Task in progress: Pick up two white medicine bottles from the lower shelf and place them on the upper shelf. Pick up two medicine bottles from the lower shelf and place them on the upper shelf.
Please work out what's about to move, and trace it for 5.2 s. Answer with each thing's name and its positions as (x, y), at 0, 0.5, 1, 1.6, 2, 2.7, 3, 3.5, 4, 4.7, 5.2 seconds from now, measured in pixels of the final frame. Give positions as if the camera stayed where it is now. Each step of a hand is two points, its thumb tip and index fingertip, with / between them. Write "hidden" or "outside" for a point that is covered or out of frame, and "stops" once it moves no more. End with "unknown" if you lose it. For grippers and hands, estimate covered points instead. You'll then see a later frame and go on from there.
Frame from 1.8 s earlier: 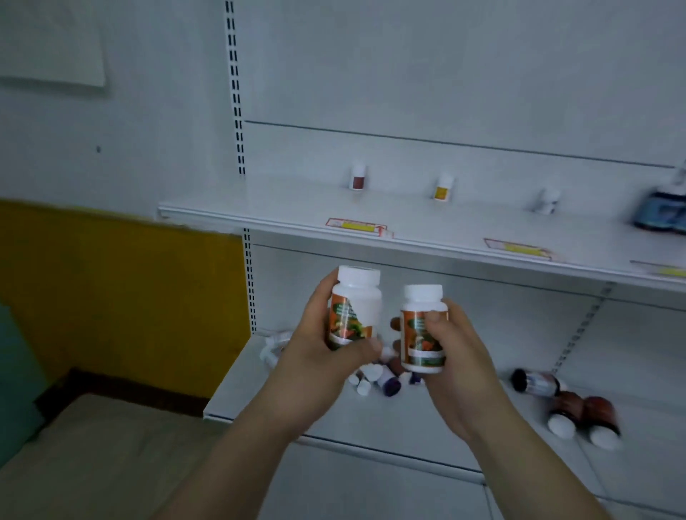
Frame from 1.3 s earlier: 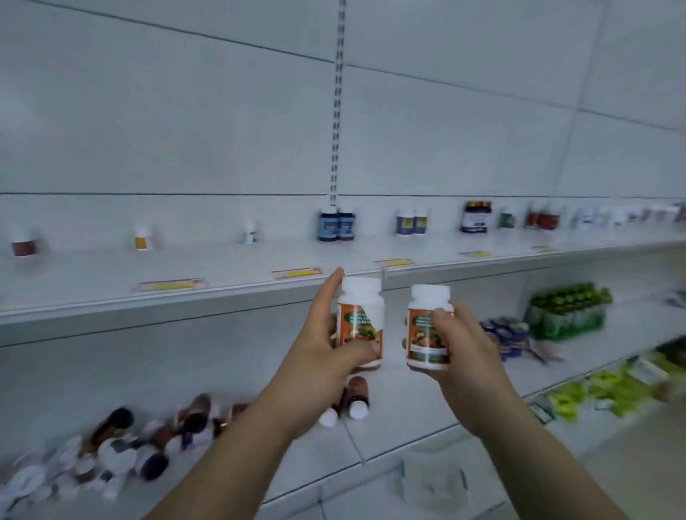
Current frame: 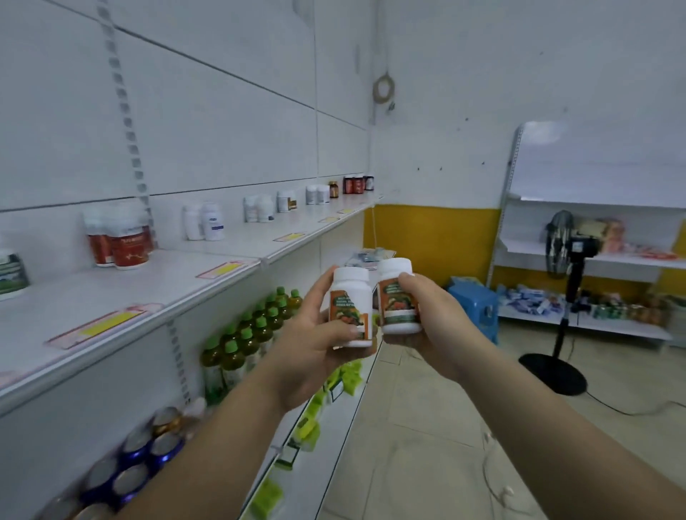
white bottle with orange and green label: (350, 307) (390, 243) (352, 196) (329, 199) (308, 202) (296, 200) (299, 198) hidden hidden hidden hidden
white bottle with orange and green label: (399, 297) (425, 236) (370, 192) (332, 191) (311, 199) (302, 198) (303, 197) hidden hidden hidden hidden
left hand: (364, 339)/(351, 268) (394, 246)/(387, 218) (357, 192)/(347, 179) (334, 201)/(321, 191) (314, 206)/(300, 195) (301, 204)/(288, 199) (307, 202)/(286, 194) (317, 208)/(297, 198) (340, 290)/(307, 283) unknown
right hand: (394, 277)/(384, 279) (417, 228)/(420, 220) (366, 184)/(365, 184) (329, 187)/(327, 183) (311, 196)/(303, 189) (303, 196)/(295, 190) (305, 194)/(296, 188) (300, 187)/(281, 176) (313, 260)/(266, 247) unknown

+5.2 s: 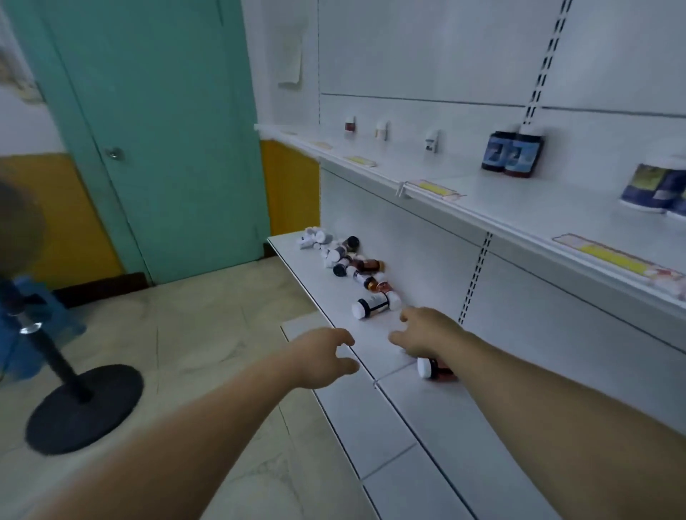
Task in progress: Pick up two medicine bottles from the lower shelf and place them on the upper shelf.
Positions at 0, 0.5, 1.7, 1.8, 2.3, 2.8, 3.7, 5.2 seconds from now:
dark bottle with pink and white label: (371, 307) (371, 307) (371, 307) (376, 302) (361, 304) (357, 305) (320, 242) hidden
dark bottle with red Fe label: hidden (416, 338) (416, 338) (418, 336) (391, 327) (391, 317) (330, 254) hidden
left hand: (358, 359)/(353, 335) (338, 298)/(338, 289) (368, 310)/(376, 296) (369, 313)/(376, 295) (355, 298)/(359, 288) (354, 311)/(361, 288) (310, 215)/(326, 232) unknown
right hand: (388, 332)/(400, 313) (378, 290)/(391, 284) (397, 335)/(415, 326) (397, 340)/(416, 328) (380, 330)/(401, 324) (380, 313)/(401, 308) (328, 236)/(342, 244) unknown

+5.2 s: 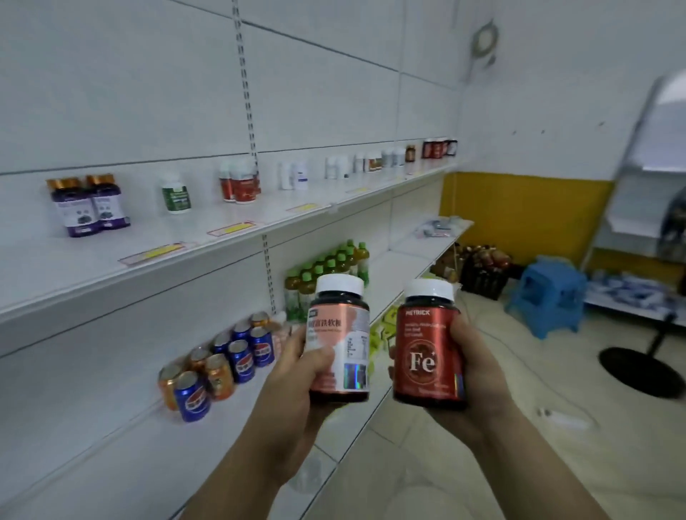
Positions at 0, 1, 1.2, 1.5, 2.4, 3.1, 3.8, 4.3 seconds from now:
dark bottle with pink and white label: (338, 339) (494, 200) (505, 182) (498, 172) (497, 152) (472, 145) (464, 145) (455, 147)
dark bottle with red Fe label: (430, 343) (529, 200) (543, 183) (529, 172) (519, 148) (486, 141) (463, 146) (446, 147)
left hand: (335, 360)/(339, 325) (492, 208)/(490, 188) (506, 188)/(498, 172) (500, 176)/(492, 164) (498, 155)/(491, 147) (473, 145)/(467, 140) (465, 149)/(459, 142) (456, 151)/(450, 142)
right hand: (461, 336)/(401, 318) (532, 185)/(522, 193) (544, 169)/(534, 177) (533, 160)/(524, 164) (525, 141)/(511, 144) (494, 134)/(476, 138) (461, 141)/(460, 140) (446, 145)/(442, 139)

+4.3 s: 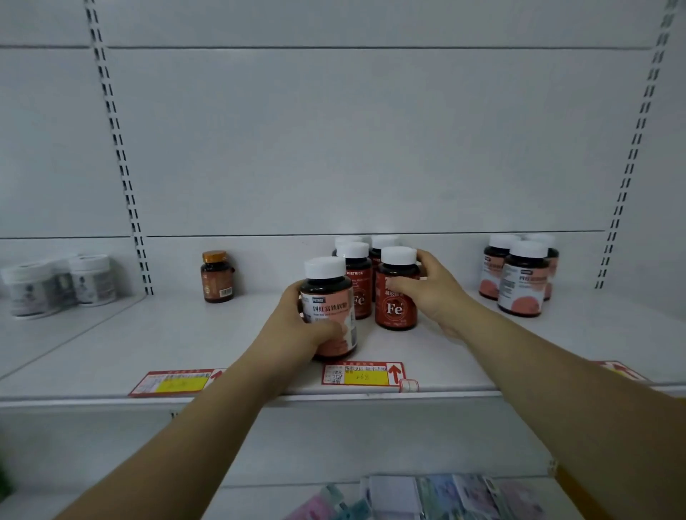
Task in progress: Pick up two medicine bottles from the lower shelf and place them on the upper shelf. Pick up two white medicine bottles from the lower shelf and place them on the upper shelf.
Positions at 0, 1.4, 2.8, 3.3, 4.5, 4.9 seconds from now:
dark bottle with pink and white label: (328, 309) (579, 304) (577, 279) (584, 280) hidden hidden
left hand: (344, 329)/(323, 279) (594, 321)/(557, 256) (577, 284)/(554, 230) (515, 311)/(483, 267) outside outside
right hand: (385, 282)/(398, 252) (598, 325)/(594, 310) (603, 330)/(593, 310) (577, 264)/(585, 240) outside outside

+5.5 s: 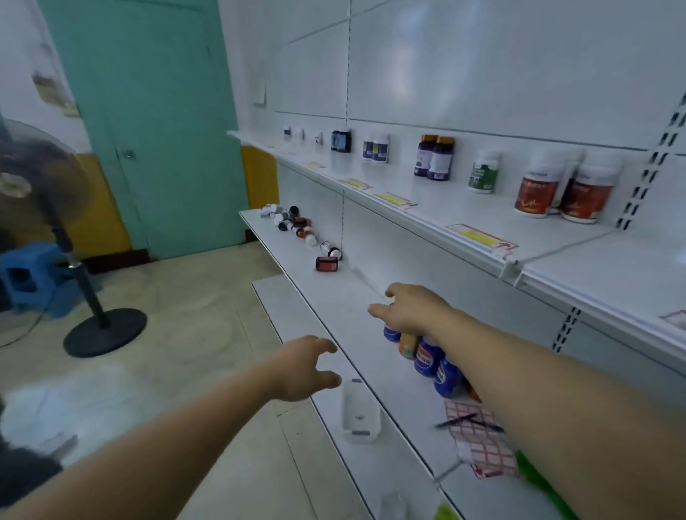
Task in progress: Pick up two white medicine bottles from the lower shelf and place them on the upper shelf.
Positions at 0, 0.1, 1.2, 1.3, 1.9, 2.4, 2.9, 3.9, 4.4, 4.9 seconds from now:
white bottle with blue label: hidden hidden (263, 210) (263, 210) (263, 210) (262, 208) (263, 203) (215, 144) (213, 135) (222, 146)
wide white bottle with gray label: hidden hidden (275, 206) (275, 206) (275, 206) (275, 204) (275, 201) (220, 145) (219, 144) (213, 153)
left hand: (341, 374)/(335, 343) (330, 342)/(328, 319) (239, 205)/(243, 202) (241, 202)/(244, 201) (244, 193)/(247, 192) (256, 203)/(260, 201) (260, 202)/(261, 201) (204, 143)/(216, 135) (202, 139)/(209, 120) (212, 153)/(219, 129)
right hand: (368, 304)/(385, 295) (356, 283)/(374, 272) (256, 194)/(268, 196) (256, 190)/(267, 194) (259, 184)/(266, 188) (266, 199)/(275, 198) (272, 195)/(275, 194) (208, 137)/(214, 141) (204, 131)/(210, 128) (200, 139)/(205, 131)

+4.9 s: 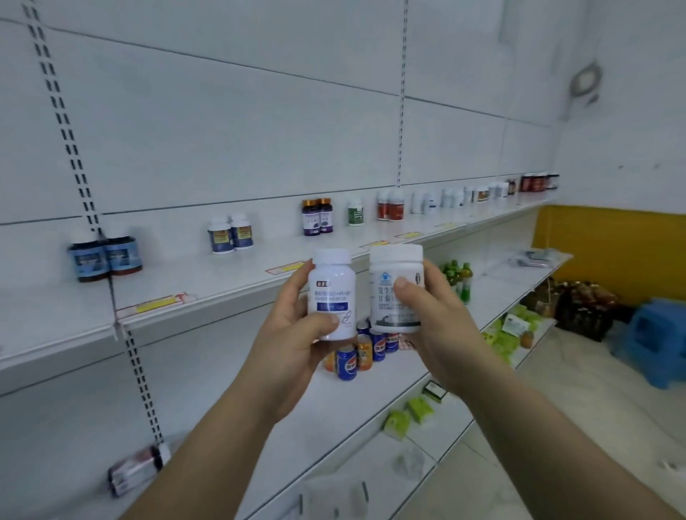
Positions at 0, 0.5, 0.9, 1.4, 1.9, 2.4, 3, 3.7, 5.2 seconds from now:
white bottle with blue label: (332, 294) (414, 239) (494, 226) (496, 207) (463, 202) (449, 205) (435, 203) (450, 196) hidden
wide white bottle with gray label: (397, 288) (457, 238) (527, 224) (519, 205) (472, 196) (453, 204) (453, 205) (461, 197) (509, 192)
left hand: (334, 321)/(323, 261) (417, 249)/(411, 217) (498, 234)/(491, 211) (507, 212)/(492, 198) (470, 208)/(460, 186) (456, 206)/(445, 189) (440, 204)/(430, 187) (458, 199)/(446, 184) (527, 199)/(510, 199)
right hand: (389, 280)/(387, 257) (451, 230)/(449, 218) (530, 213)/(524, 209) (522, 194)/(520, 194) (475, 188)/(474, 185) (460, 198)/(455, 193) (461, 202)/(455, 193) (468, 194)/(464, 188) (516, 191)/(513, 185)

